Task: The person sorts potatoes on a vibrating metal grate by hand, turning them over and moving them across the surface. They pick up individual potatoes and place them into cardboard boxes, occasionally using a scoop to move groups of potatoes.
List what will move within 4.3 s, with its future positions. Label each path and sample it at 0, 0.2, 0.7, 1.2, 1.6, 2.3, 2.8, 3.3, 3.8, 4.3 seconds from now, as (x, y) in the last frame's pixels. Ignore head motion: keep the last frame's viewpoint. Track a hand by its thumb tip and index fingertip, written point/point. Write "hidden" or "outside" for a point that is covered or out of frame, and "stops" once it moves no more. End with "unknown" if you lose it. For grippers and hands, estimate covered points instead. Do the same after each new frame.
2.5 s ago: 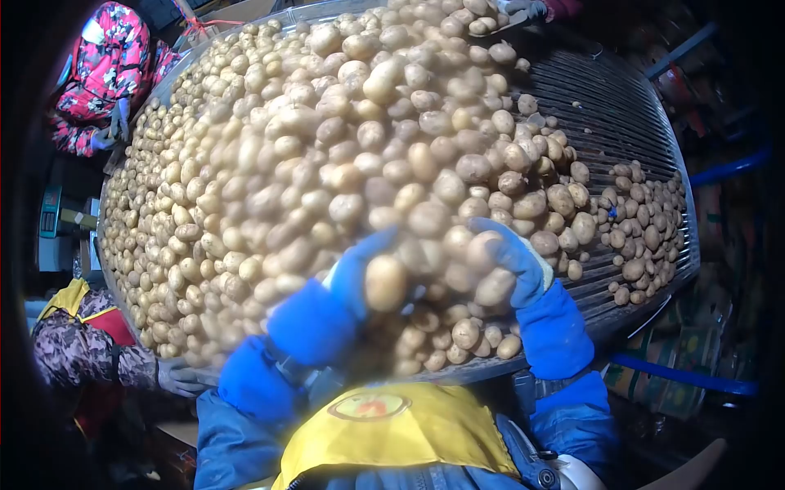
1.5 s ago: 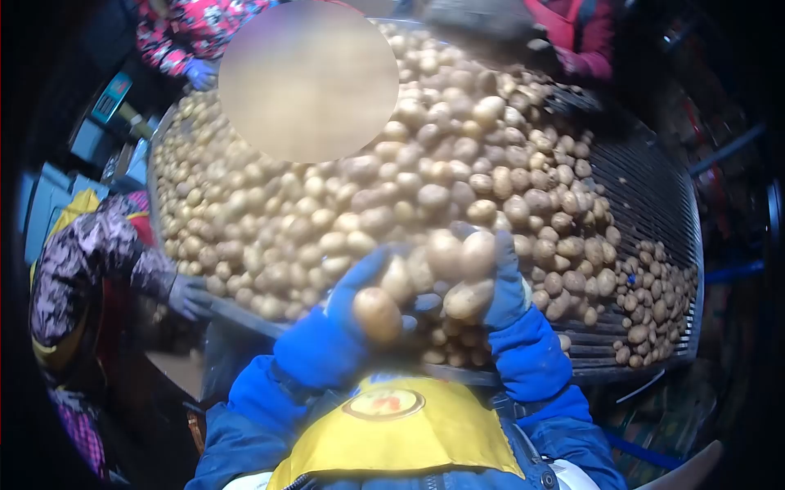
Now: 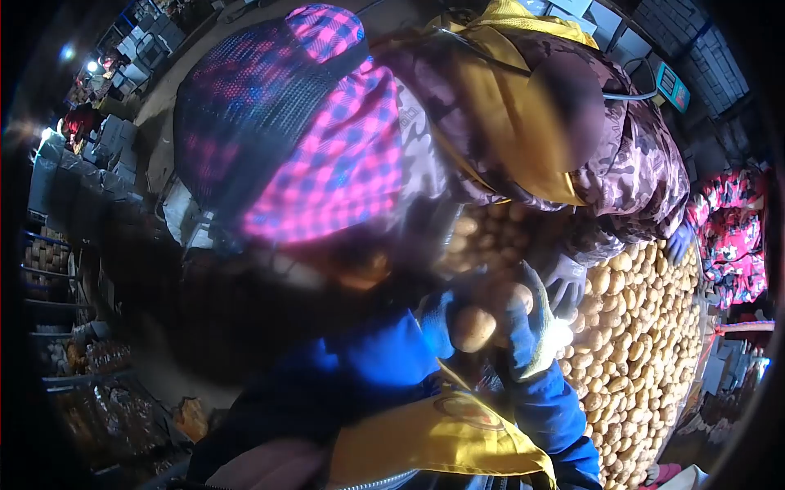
handful of large potatoes: (488, 314) (485, 309) (479, 302) (498, 309) (504, 310) (482, 283) (454, 252) (455, 253) (447, 241) (423, 134)
left hand: (521, 292)/(540, 285) (512, 285)/(531, 280) (500, 280)/(519, 276) (512, 287)/(530, 285) (518, 287)/(537, 284) (437, 285)/(454, 278) (465, 246)/(473, 241) (467, 234)/(481, 228) (467, 222)/(479, 213) (442, 112)/(459, 112)
right hand: (513, 295)/(525, 266) (497, 293)/(521, 260) (483, 285)/(511, 248) (502, 298)/(529, 261) (510, 301)/(536, 262) (486, 280)/(505, 236) (456, 236)/(481, 197) (455, 241)/(478, 200) (446, 233)/(476, 188) (422, 125)/(444, 93)

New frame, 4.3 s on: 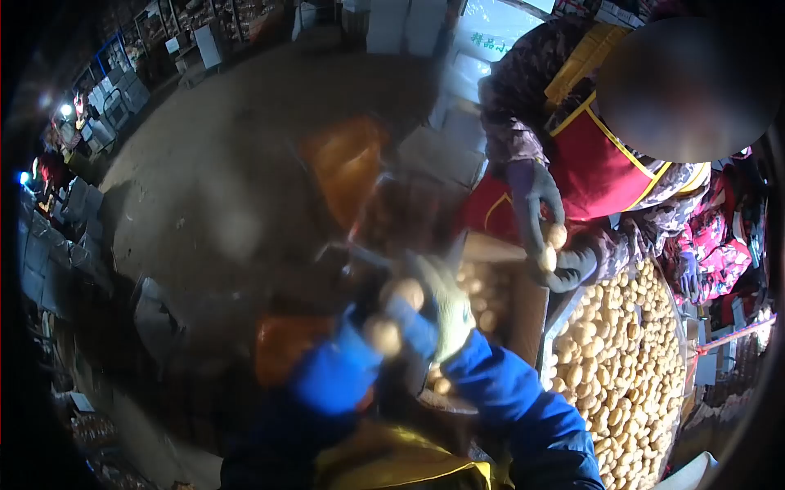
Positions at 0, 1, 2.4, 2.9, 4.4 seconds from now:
left hand: (412, 291)/(429, 279) (542, 466)/(518, 478) (581, 485)/(591, 485) outside outside/(608, 479)
right hand: (390, 304)/(411, 254) outside/(543, 483) outside outside outside

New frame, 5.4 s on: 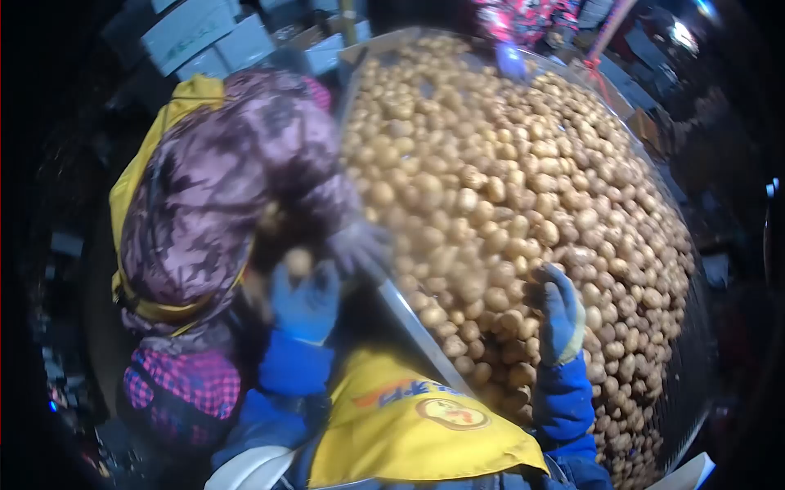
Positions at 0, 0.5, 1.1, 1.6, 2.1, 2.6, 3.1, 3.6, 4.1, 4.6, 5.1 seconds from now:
round tan potato: hidden hidden hidden (434, 270) (420, 289) (407, 309) hidden hidden hidden hidden hidden
oval brown potato: hidden hidden hidden hidden (559, 302) (437, 307) hidden hidden hidden hidden hidden
left hand: (282, 266)/(311, 261) (497, 304)/(507, 274) (509, 279)/(509, 254) (435, 235)/(451, 244) (472, 295)/(480, 262) (397, 259)/(441, 270) (280, 274)/(309, 263) (451, 282)/(445, 297) (424, 255)/(418, 229) (422, 243)/(425, 210) (432, 245)/(430, 208)
right hand: (546, 287)/(543, 269) (545, 361)/(559, 340) (543, 314)/(550, 291) (533, 311)/(545, 289) (574, 305)/(557, 287) (492, 303)/(493, 280) (491, 292)/(495, 270) (428, 197)/(418, 182) (454, 238)/(449, 207) (450, 216)/(450, 174) (564, 258)/(591, 247)

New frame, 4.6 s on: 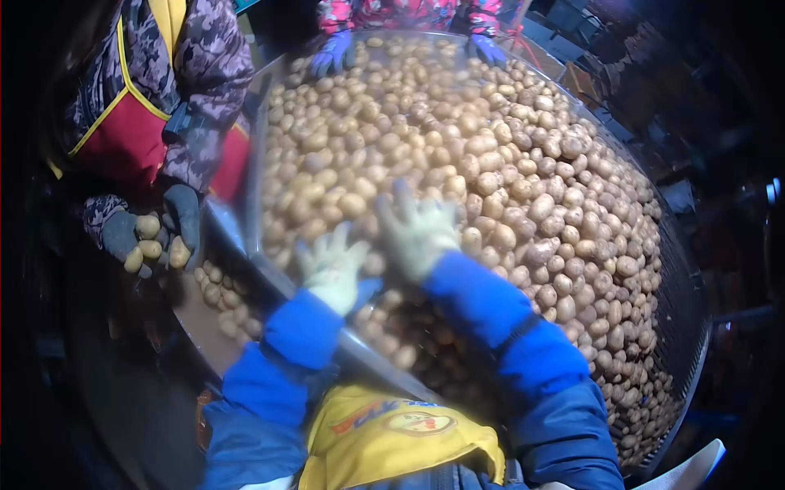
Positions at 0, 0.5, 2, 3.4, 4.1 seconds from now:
pale round potato: hidden hidden hidden (596, 383) (534, 337)
left hand: (371, 283)/(365, 246) (383, 282)/(370, 243) (545, 335)/(553, 315) (543, 390)/(566, 373) (520, 318)/(541, 327)
right hand: (393, 248)/(382, 203) (528, 258)/(553, 237) (607, 379)/(626, 367) (611, 374)/(595, 365) (549, 360)/(565, 333)

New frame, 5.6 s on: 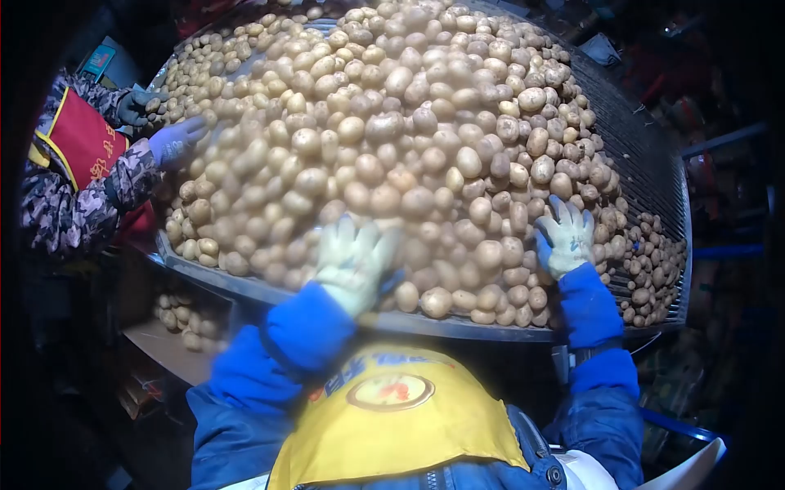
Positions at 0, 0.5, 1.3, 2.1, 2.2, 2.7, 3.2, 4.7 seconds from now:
round reddish-brown potato: hidden (357, 247) hidden (351, 279) (273, 287) (221, 302) (309, 329) (321, 349)
small tan potato: hidden (553, 224) hidden (343, 328) (281, 337) hidden hidden hidden
left hand: (394, 271)/(394, 230) (368, 261)/(340, 219) (384, 275)/(390, 277) (326, 279)/(356, 259) (245, 294)/(277, 271) (208, 312)/(211, 285) (279, 312)/(303, 297) (319, 320)/(358, 326)
right hand: (541, 232)/(543, 219) (548, 230)/(559, 204) (507, 266)/(508, 238) (440, 319)/(436, 292) (431, 320)/(430, 294) (417, 308)/(425, 280) (416, 307)/(430, 284) (319, 319)/(308, 257)

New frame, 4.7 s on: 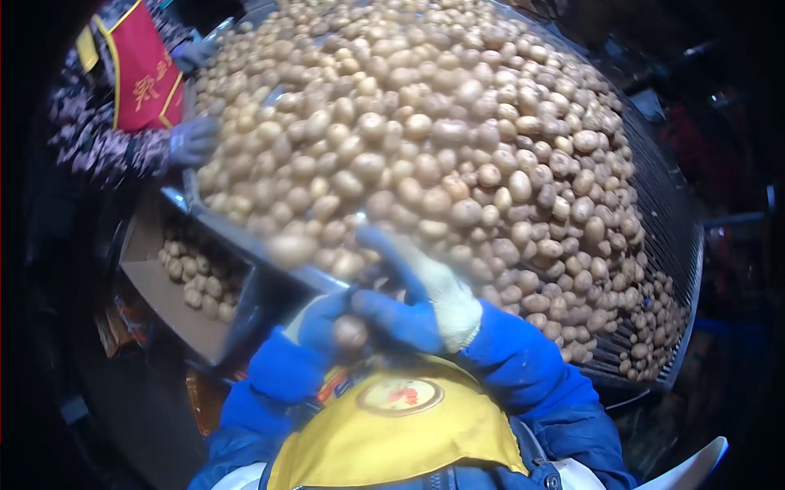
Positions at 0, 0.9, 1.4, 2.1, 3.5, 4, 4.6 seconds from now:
round reddish-brown potato: (350, 333) (351, 334) (373, 315) (352, 313) (342, 304) (349, 295) (336, 282)
oblong brown potato: hidden (455, 211) (461, 211) (377, 202) hidden hidden hidden
left hand: (357, 303)/(391, 318) (355, 284)/(377, 308) (387, 283)/(395, 268) (370, 299)/(386, 276) (353, 254)/(382, 278) (352, 245)/(379, 266) (346, 258)/(370, 248)
right hand: (365, 301)/(366, 236) (472, 269)/(487, 240) (480, 234)/(490, 202) (378, 203)/(366, 192) (455, 187)/(466, 170) (453, 225)/(450, 201) (445, 140)/(425, 149)

